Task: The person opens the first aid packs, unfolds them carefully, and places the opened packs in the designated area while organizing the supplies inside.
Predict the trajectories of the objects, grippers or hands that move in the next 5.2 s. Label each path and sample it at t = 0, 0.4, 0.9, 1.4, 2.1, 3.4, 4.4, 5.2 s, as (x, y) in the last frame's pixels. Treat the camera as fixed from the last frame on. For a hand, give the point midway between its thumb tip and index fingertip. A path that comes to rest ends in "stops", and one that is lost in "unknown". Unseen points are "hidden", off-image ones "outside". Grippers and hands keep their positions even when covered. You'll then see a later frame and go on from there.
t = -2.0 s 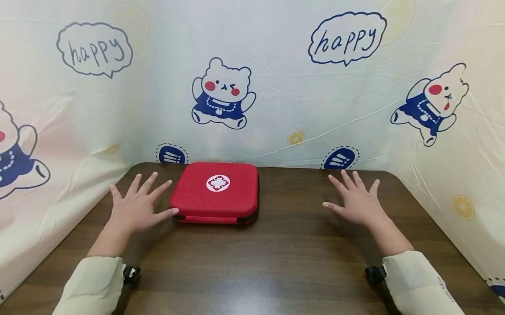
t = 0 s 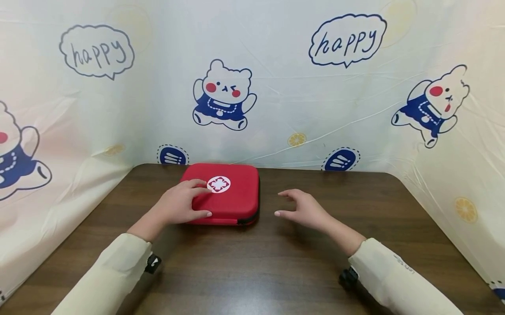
red first aid case: (219, 193) (220, 194) (226, 193) (229, 192) (229, 192) (227, 193) (220, 203) (229, 206)
left hand: (203, 203) (206, 206) (216, 205) (222, 205) (219, 207) (212, 211) (226, 216) (221, 223)
right hand: (270, 205) (262, 211) (260, 215) (257, 217) (260, 216) (269, 200) (244, 240) (271, 210)

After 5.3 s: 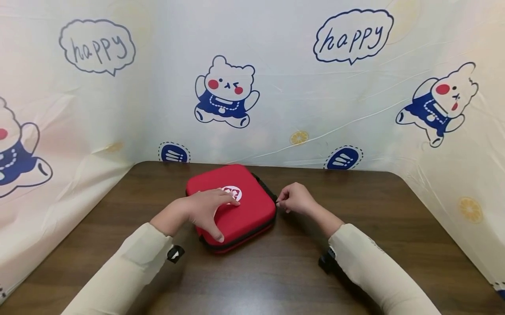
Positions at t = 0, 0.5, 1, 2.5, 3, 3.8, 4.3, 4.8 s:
red first aid case: (231, 206) (226, 197) (219, 198) (224, 201) (228, 200) (234, 197) (240, 197) (242, 195)
left hand: (222, 222) (206, 216) (231, 214) (227, 221) (211, 219) (248, 213) (239, 219) (233, 218)
right hand: (271, 206) (261, 216) (247, 229) (269, 197) (274, 201) (253, 237) (282, 214) (281, 202)

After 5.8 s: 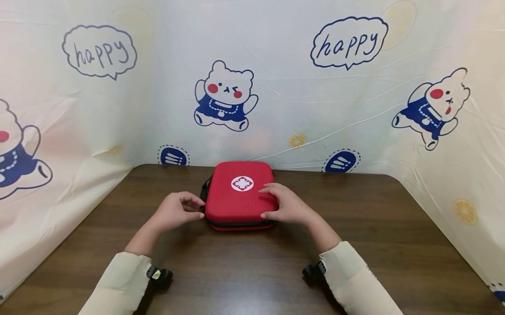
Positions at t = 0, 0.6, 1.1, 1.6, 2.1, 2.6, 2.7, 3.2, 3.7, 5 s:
red first aid case: (241, 194) (241, 193) (241, 192) (242, 191) (243, 190) (247, 190) (247, 190) (256, 193) (269, 196) (279, 203)
left hand: (196, 211) (199, 210) (203, 207) (202, 203) (201, 205) stops
right hand: (252, 204) (232, 210) (234, 207) (239, 201) (246, 201) (256, 198) (258, 197) (283, 179) (320, 172) (350, 213)

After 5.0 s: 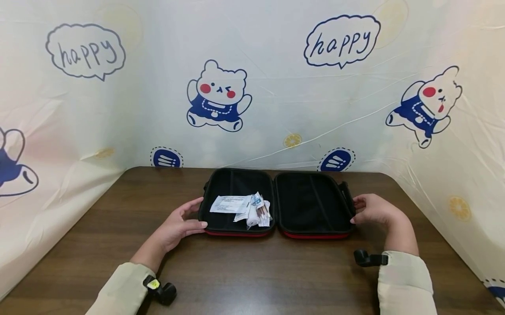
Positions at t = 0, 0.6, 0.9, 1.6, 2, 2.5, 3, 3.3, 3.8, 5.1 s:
flat white rectangular dressing packet: (230, 205) (230, 205) (230, 205) (230, 205) (230, 205) (230, 205) (230, 195) (237, 186) (248, 182) (296, 180)
right hand: (345, 212) (329, 193) (308, 190) (265, 187) (250, 191) (239, 193) (242, 196) (247, 185) (258, 180) (300, 174)

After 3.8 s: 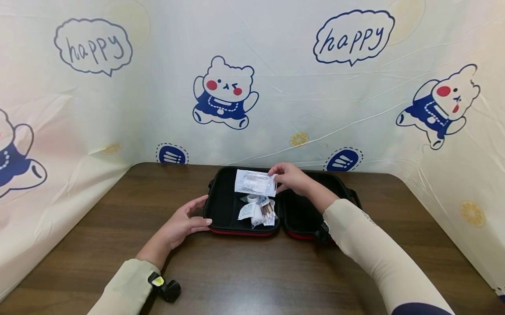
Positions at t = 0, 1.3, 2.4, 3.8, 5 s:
flat white rectangular dressing packet: (256, 183) (302, 181) (327, 177) (332, 183) (323, 185)
right hand: (264, 178) (306, 173) (334, 172) (338, 178) (329, 182)

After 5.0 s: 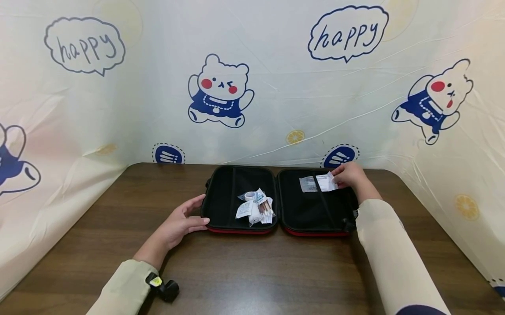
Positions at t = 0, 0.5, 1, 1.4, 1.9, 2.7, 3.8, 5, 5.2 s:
flat white rectangular dressing packet: (319, 182) (315, 182) (307, 182) (304, 183) (304, 183) (310, 181) stops
small blue and white wipe sachet: (260, 196) (260, 196) (260, 196) (260, 196) (260, 196) (260, 196) (260, 196) (259, 190) (263, 186)
right hand: (326, 179) (321, 178) (313, 180) (311, 183) (313, 181) (292, 176) (261, 184) (256, 184) (259, 181)

